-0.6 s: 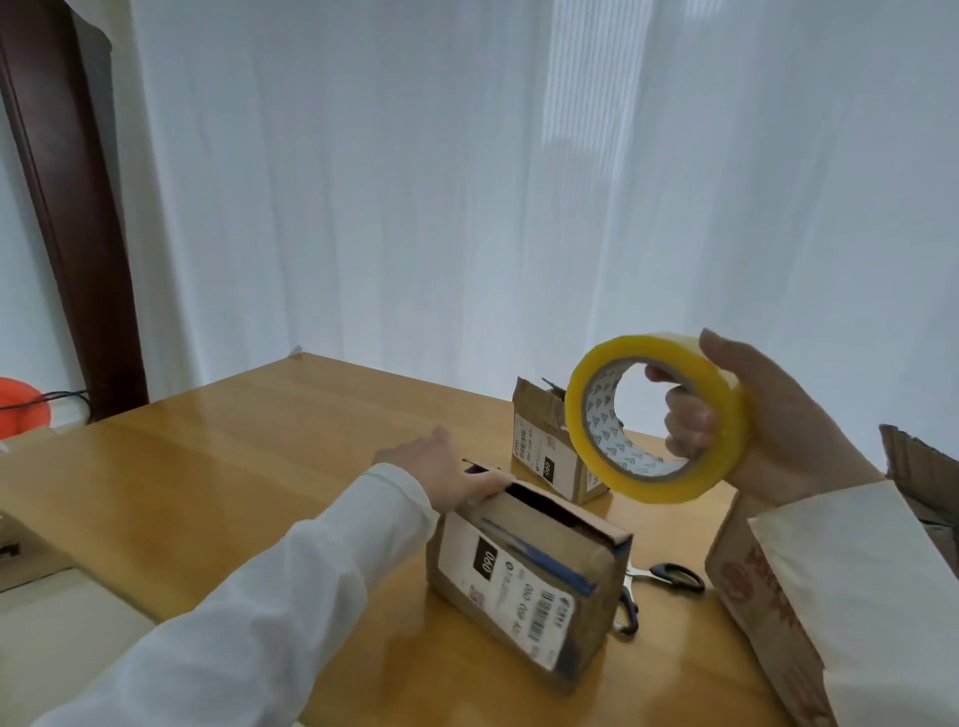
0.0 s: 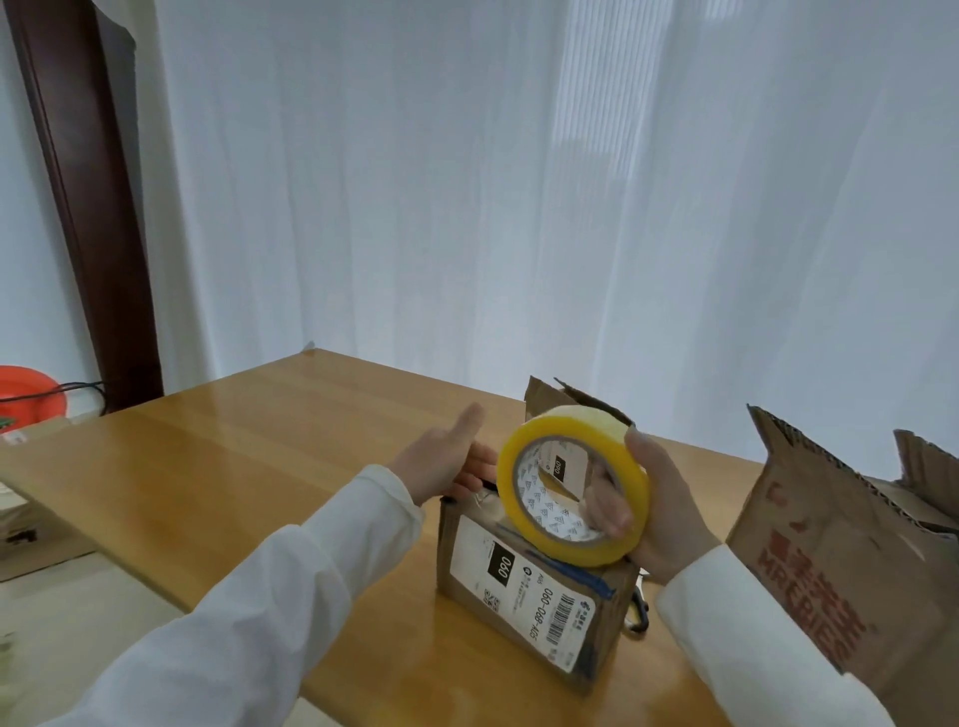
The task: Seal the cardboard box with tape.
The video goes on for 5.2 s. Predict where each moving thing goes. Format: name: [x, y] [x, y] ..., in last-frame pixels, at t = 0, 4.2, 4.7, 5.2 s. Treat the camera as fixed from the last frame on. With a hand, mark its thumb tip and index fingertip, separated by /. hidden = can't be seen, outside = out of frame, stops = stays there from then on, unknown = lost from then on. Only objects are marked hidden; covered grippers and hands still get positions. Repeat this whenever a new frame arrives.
small cardboard box with blue tape and shipping label: [532, 585] hidden hidden [484, 549]
yellow roll of packing tape: [572, 487] hidden hidden [622, 615]

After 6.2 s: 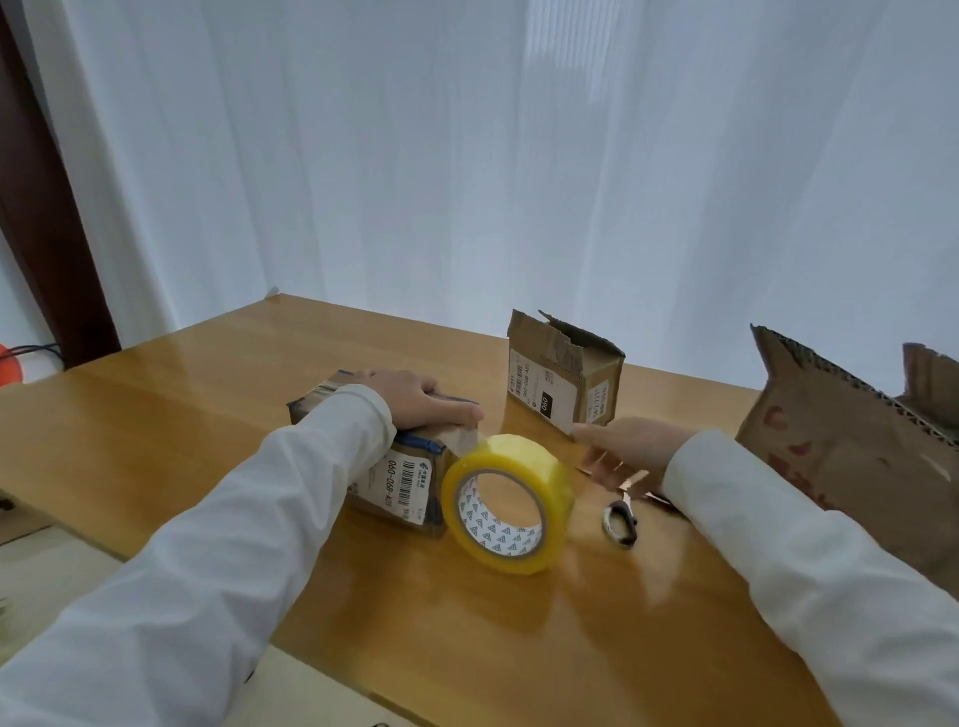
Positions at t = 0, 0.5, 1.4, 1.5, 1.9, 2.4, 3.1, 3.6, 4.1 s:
small cardboard box with blue tape and shipping label: [397, 465] [386, 475] [384, 488] [385, 489] [383, 489] [383, 488] [376, 486] [377, 477] [367, 469]
yellow roll of packing tape: [506, 505] [506, 505] [506, 505] [506, 505] [506, 505] [506, 505] [506, 505] [506, 505] [583, 543]
black-handled scissors: [626, 507] [625, 491] [538, 480] [543, 491] [501, 500] [478, 491] [638, 419] [629, 537] [629, 537]
left hand: [487, 408]/[440, 417] [477, 396]/[424, 425] [460, 390]/[406, 439] [458, 390]/[406, 438] [454, 386]/[405, 440] [452, 386]/[404, 440] [457, 431]/[435, 425] [475, 416]/[474, 405] [607, 493]/[575, 429]
right hand: [566, 428]/[582, 468] [609, 491]/[646, 496] [573, 466]/[521, 466] [582, 471]/[513, 479] [501, 454]/[486, 499] [470, 475]/[466, 492] [620, 412]/[644, 425] [626, 439]/[629, 528] [599, 375]/[521, 443]

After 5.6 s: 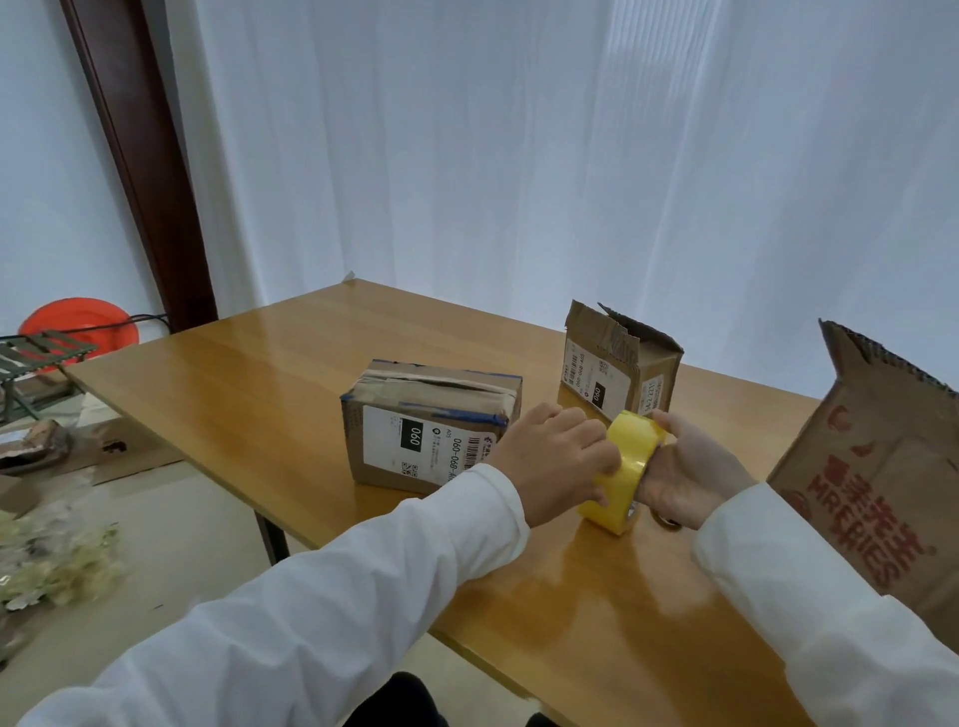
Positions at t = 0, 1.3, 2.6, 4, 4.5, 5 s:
yellow roll of packing tape: [622, 472] [628, 465] [634, 439] hidden hidden [559, 429]
left hand: [610, 499]/[603, 463] [629, 458]/[617, 428] [602, 365]/[587, 377] [330, 360]/[336, 378] [361, 396]/[358, 412] [461, 348]/[454, 345]
right hand: [644, 410]/[601, 431] [664, 407]/[615, 423] [587, 446]/[598, 439] unknown

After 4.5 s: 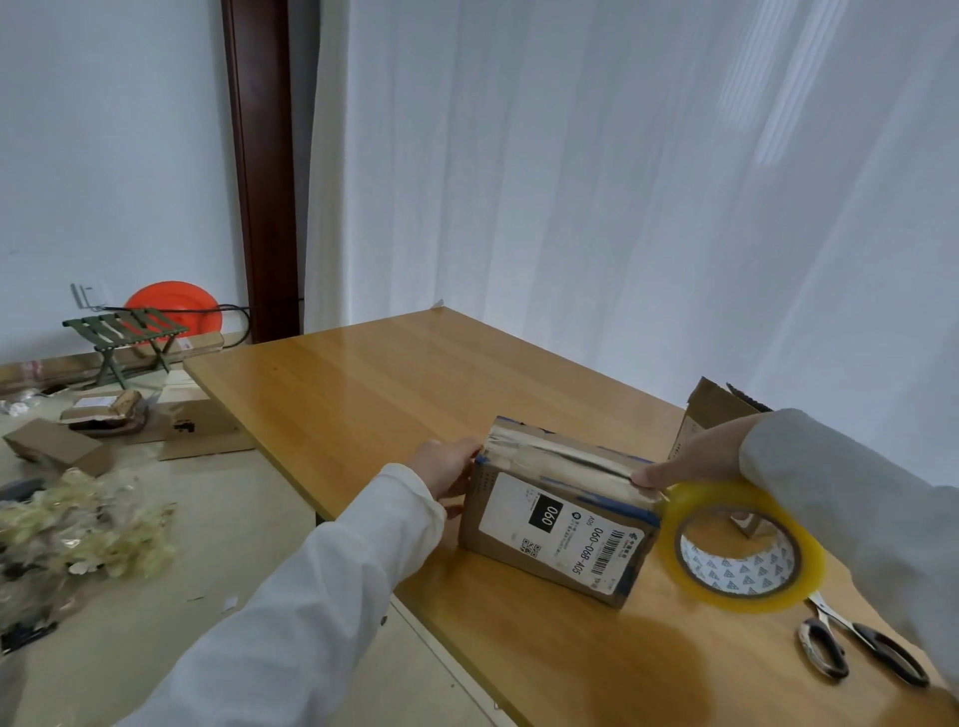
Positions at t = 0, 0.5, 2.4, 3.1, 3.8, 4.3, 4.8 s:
small cardboard box with blue tape and shipping label: [562, 513] [579, 527] [607, 540] [607, 540] [607, 540] [597, 533] [593, 526]
yellow roll of packing tape: hidden [739, 548] [760, 581] [762, 552] [762, 552] [762, 552] [746, 551]
black-handled scissors: [844, 633] [844, 633] [820, 616] [842, 565] [736, 559] [930, 491] [863, 638]
left hand: [481, 450]/[478, 468] [603, 421]/[584, 411] [725, 548]/[710, 465] [659, 411]/[641, 412] [674, 427]/[648, 419] [669, 481]/[644, 455] [660, 466]/[643, 452]

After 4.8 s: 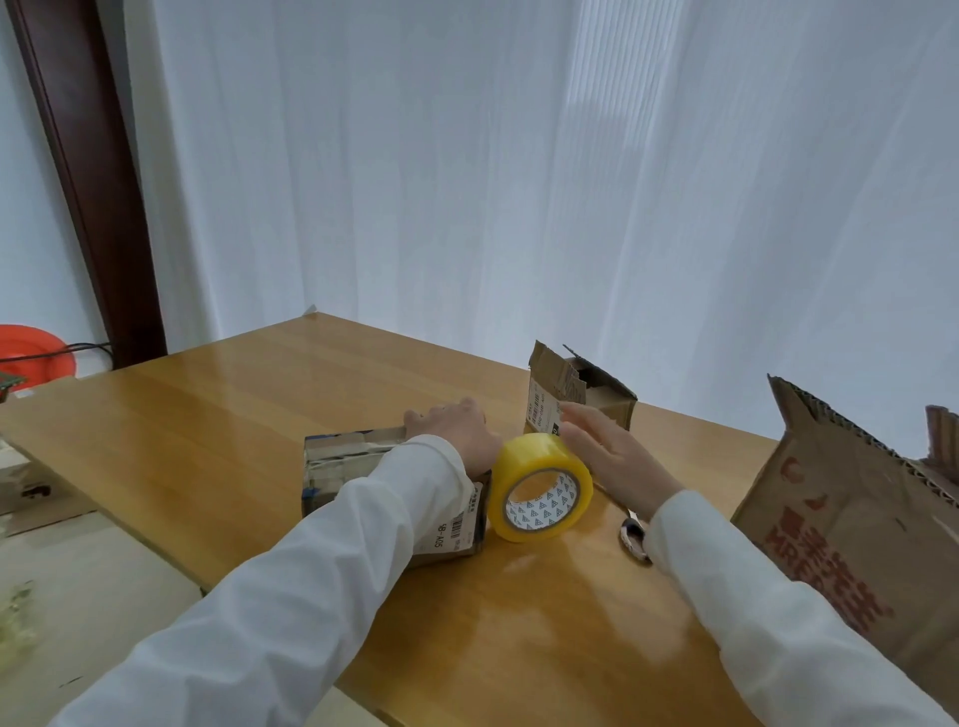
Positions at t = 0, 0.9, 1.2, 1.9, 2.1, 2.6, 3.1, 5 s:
small cardboard box with blue tape and shipping label: [408, 495] [360, 489] stops
yellow roll of packing tape: [538, 487] [572, 421] [564, 412] [557, 417] [560, 415] [568, 398] [567, 411] [523, 471]
left hand: [485, 429]/[477, 419] [573, 415]/[546, 388] [578, 418]/[531, 403] [571, 420]/[529, 396] [562, 409]/[536, 392] [535, 375]/[533, 380] [532, 376]/[533, 381] [349, 383]/[362, 391]
right hand: [550, 424]/[551, 403] [546, 440]/[579, 436] [534, 433]/[572, 419] [531, 437]/[566, 425] [534, 428]/[573, 417] [533, 416]/[579, 390] [537, 425]/[573, 402] [503, 428]/[518, 446]

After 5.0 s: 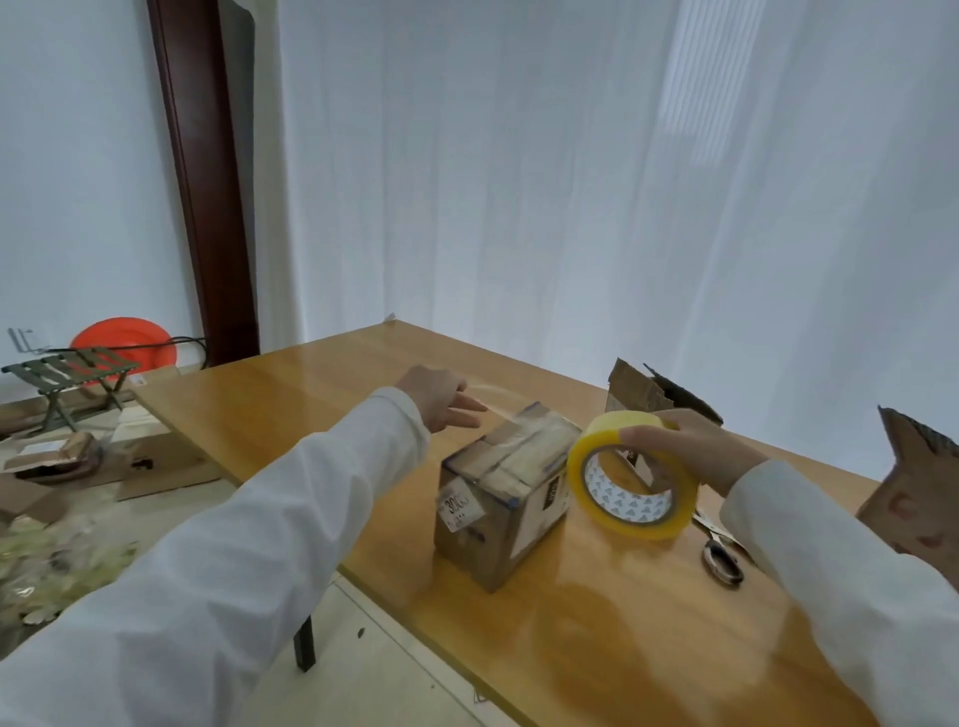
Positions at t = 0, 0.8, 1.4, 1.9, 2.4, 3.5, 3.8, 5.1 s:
small cardboard box with blue tape and shipping label: [506, 495] [510, 500] [498, 493] [481, 469] [474, 457] [466, 434] [464, 437] [446, 429]
yellow roll of packing tape: [632, 477] [621, 538] [584, 532] [566, 547] [546, 551] [520, 541] [514, 535] [515, 525]
left hand: [457, 386]/[466, 394] [469, 461]/[461, 474] [551, 498]/[515, 454] [479, 442]/[474, 402] [433, 420]/[437, 441] [431, 401]/[433, 437] [432, 402]/[406, 386] [411, 385]/[396, 420]
right hand: [609, 436]/[615, 455] [569, 482]/[590, 513] [543, 483]/[559, 507] [535, 471]/[545, 523] [482, 453]/[512, 501] [488, 464]/[494, 522] [481, 456]/[486, 517] [483, 453]/[494, 506]

